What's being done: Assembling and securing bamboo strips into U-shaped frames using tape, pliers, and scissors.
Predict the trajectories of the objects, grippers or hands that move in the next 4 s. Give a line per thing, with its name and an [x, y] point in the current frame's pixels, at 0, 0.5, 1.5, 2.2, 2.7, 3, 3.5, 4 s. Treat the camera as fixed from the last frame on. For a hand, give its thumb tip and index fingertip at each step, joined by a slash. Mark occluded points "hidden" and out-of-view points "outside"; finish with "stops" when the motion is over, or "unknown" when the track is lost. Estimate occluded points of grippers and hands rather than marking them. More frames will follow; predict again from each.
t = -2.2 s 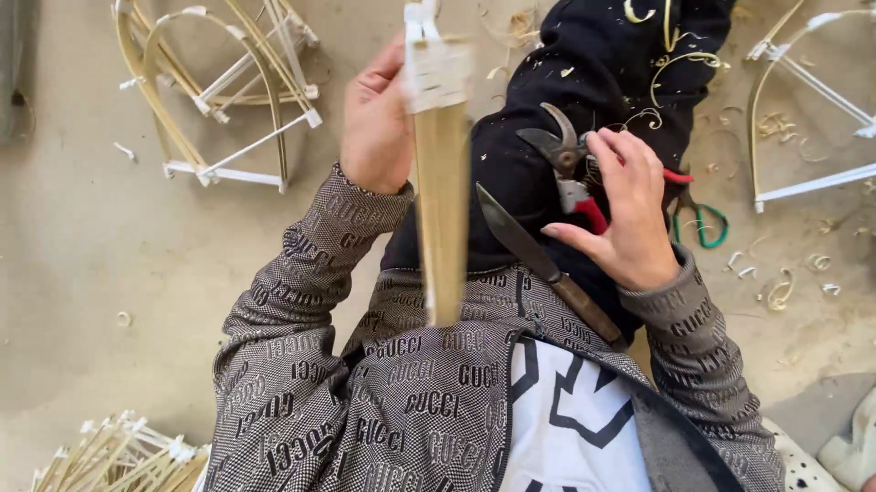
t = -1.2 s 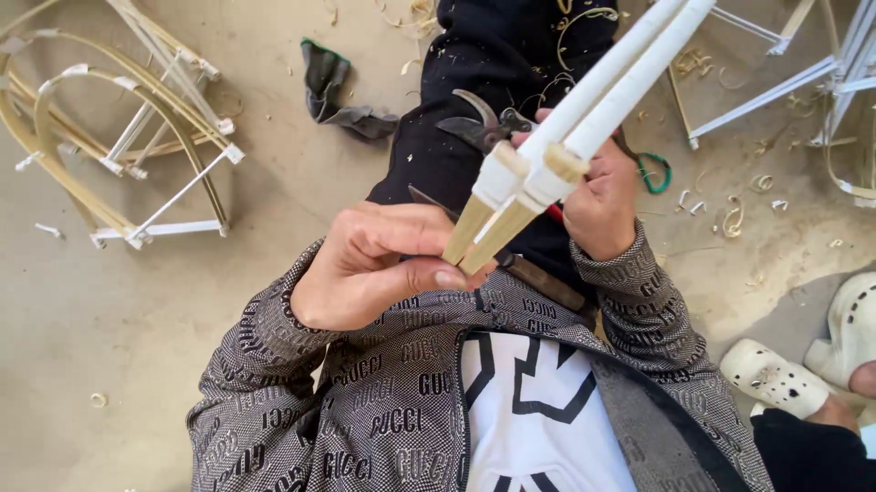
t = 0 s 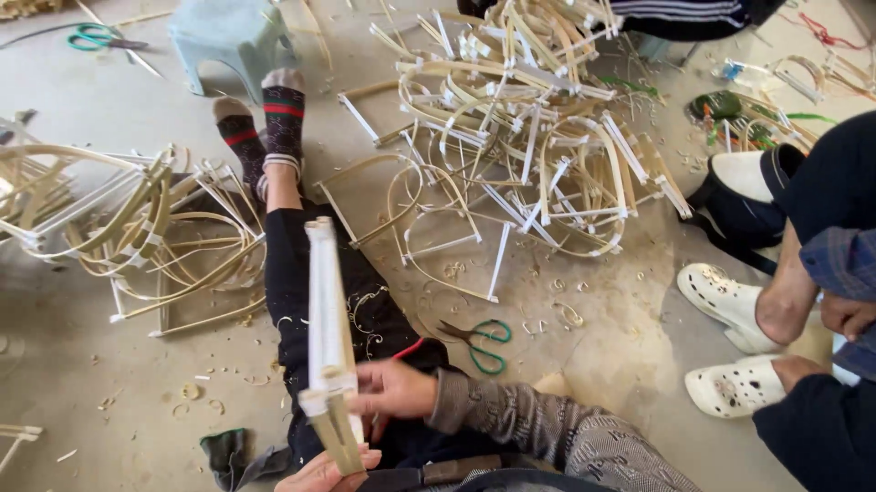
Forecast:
U-shaped bamboo frame with white crossbars: [333, 348] [384, 347] hidden hidden hidden hidden hidden hidden
red-handled pruning shears: [400, 355] [400, 355] [400, 355] [400, 355] [368, 394] [390, 373] [433, 330] [381, 378]
left hand: [336, 458]/[356, 447] [363, 476]/[370, 449] outside outside unknown
right hand: [351, 402]/[332, 391] [340, 428]/[332, 418] [419, 269]/[412, 271] [385, 346]/[372, 345] [374, 417]/[345, 380] [409, 391]/[372, 346] [392, 362]/[385, 348] [388, 406]/[361, 354]

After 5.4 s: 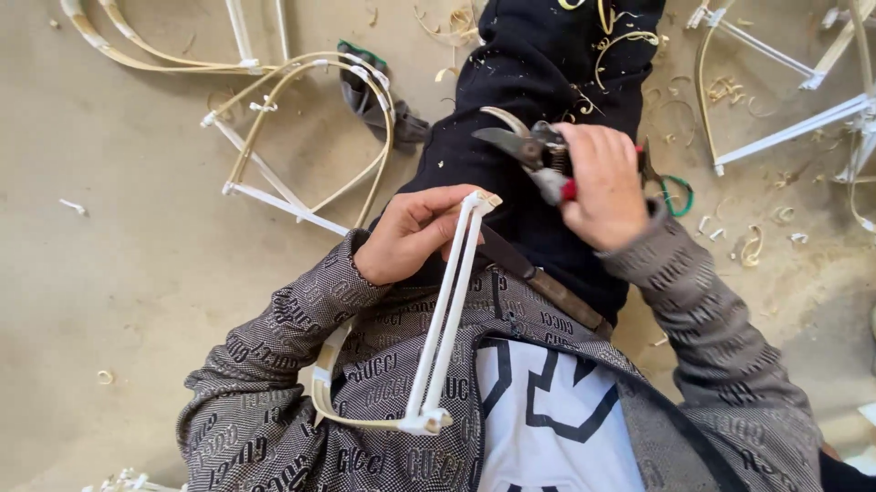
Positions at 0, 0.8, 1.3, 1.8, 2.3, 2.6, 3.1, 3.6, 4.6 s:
U-shaped bamboo frame with white crossbars: [404, 321] [408, 320] [412, 290] [459, 319] [416, 332] [424, 352] [424, 373] [409, 316] [424, 332]
red-handled pruning shears: [547, 157] [541, 224] [576, 163] [566, 144] [548, 165] [533, 157] stops
left hand: [464, 218]/[490, 196] [482, 217]/[507, 200] [434, 172]/[458, 141] [459, 280]/[499, 219] [493, 209]/[514, 190] [494, 234]/[509, 223] [499, 260]/[513, 248] [488, 209]/[510, 183] [489, 205]/[507, 171]
right hand: [564, 190]/[559, 123] [534, 244]/[547, 174] [547, 186]/[563, 175] [500, 197]/[506, 166] [528, 191]/[558, 131] [543, 234]/[541, 181] [529, 266]/[528, 260] [534, 212]/[549, 197] [518, 192]/[529, 180]

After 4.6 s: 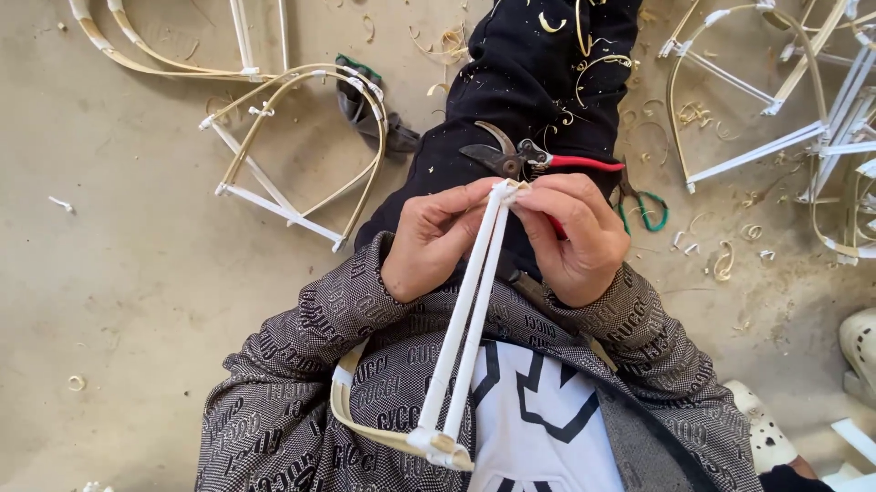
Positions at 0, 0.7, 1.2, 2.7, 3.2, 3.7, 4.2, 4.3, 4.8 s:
U-shaped bamboo frame with white crossbars: [424, 335] [406, 331] [414, 335] [431, 357] [419, 362] [367, 310] [422, 367] [432, 330] [436, 328]
red-handled pruning shears: [531, 164] [532, 175] [535, 234] [543, 146] stops
left hand: [488, 213]/[506, 182] [465, 208]/[484, 179] [479, 218]/[500, 195] [500, 229]/[516, 213] [503, 231]/[528, 209] [495, 265]/[536, 246] [502, 233]/[531, 210] [494, 196]/[522, 173] [511, 200]/[542, 174]
right hand: [517, 201]/[529, 189] [540, 199]/[547, 135] [531, 259]/[544, 185] [529, 231]/[532, 210] [575, 217]/[557, 208] [557, 256]/[554, 234] [592, 221]/[584, 193] [621, 195]/[619, 156] [568, 202]/[576, 185]

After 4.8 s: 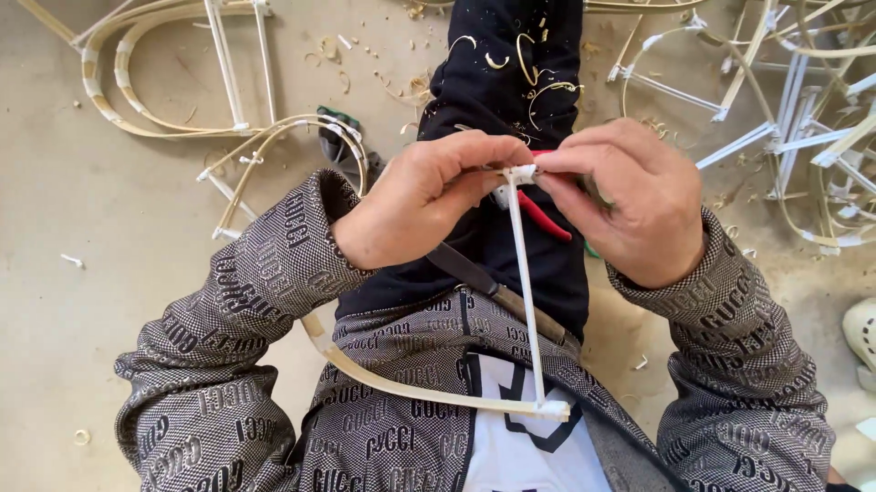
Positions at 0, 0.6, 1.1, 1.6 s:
U-shaped bamboo frame with white crossbars: [438, 301] [433, 323] [426, 332] [431, 358]
left hand: [498, 177]/[523, 151] [516, 210]/[549, 190] [533, 233]/[563, 221] [535, 244]/[555, 234]
right hand: [548, 173]/[552, 152] [558, 232]/[568, 216] [561, 239]/[561, 218] [571, 187]/[571, 166]

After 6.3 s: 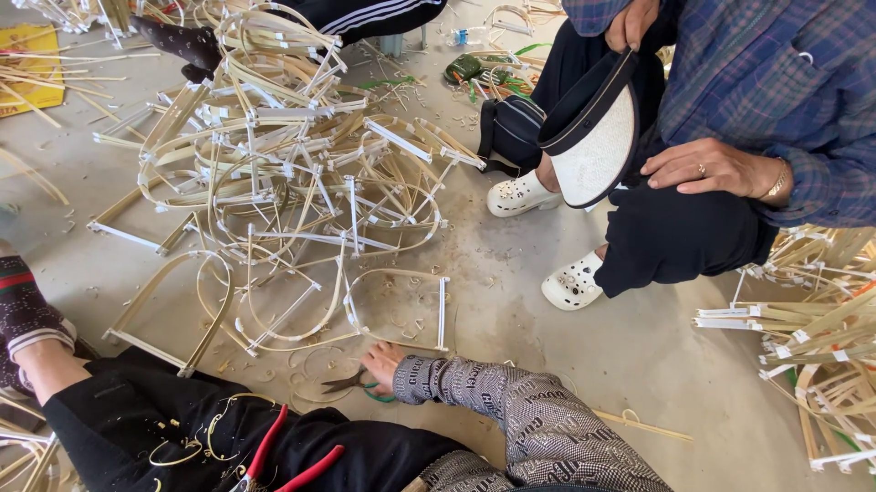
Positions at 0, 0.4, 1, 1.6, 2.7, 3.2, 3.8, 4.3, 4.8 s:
U-shaped bamboo frame with white crossbars: hidden hidden outside outside [125, 483] outside outside [129, 488] [157, 423]
green-handled scissors: [361, 383] [377, 381] [348, 373] [300, 436] [349, 371] stops
right hand: [376, 392]/[368, 361] [391, 387]/[387, 368] [353, 410]/[345, 392] [332, 458]/[298, 407] [208, 447]/[176, 430] outside/[58, 489] [168, 399]/[113, 418] [158, 392]/[144, 397] [148, 361]/[124, 362]

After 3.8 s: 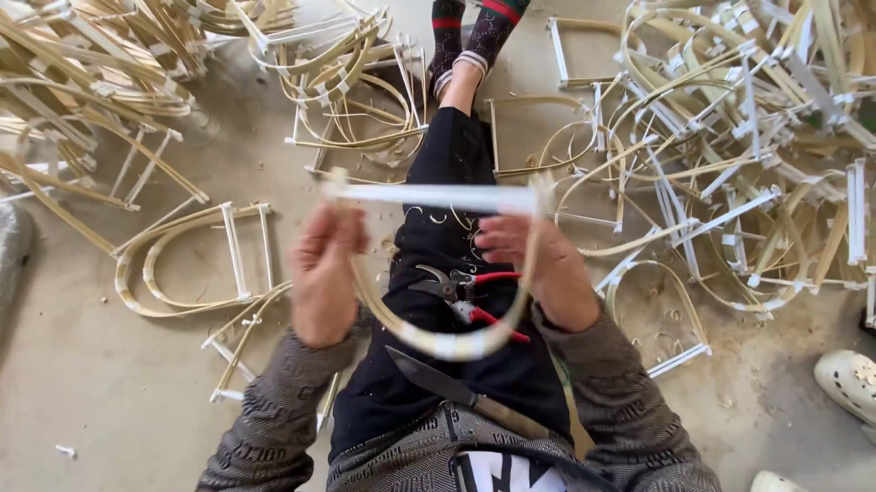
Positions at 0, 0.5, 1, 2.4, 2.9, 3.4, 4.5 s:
U-shaped bamboo frame with white crossbars: [438, 260] [483, 253] [530, 238] hidden hidden hidden hidden
small greenish bamboo arch frame: [267, 348] [267, 348] [267, 348] [279, 341] [284, 350] [236, 319] [355, 371]
left hand: [346, 218]/[361, 206] [443, 342]/[443, 262] [423, 326]/[443, 307] [323, 362]/[322, 347] [296, 355]/[309, 352] [265, 378]/[252, 344] [374, 318]/[374, 309]
right hand: [551, 233]/[497, 200] [526, 215]/[507, 205] [552, 194]/[534, 177] [433, 308]/[422, 299] [431, 361]/[417, 342] [424, 325]/[409, 306] [400, 313]/[392, 310]

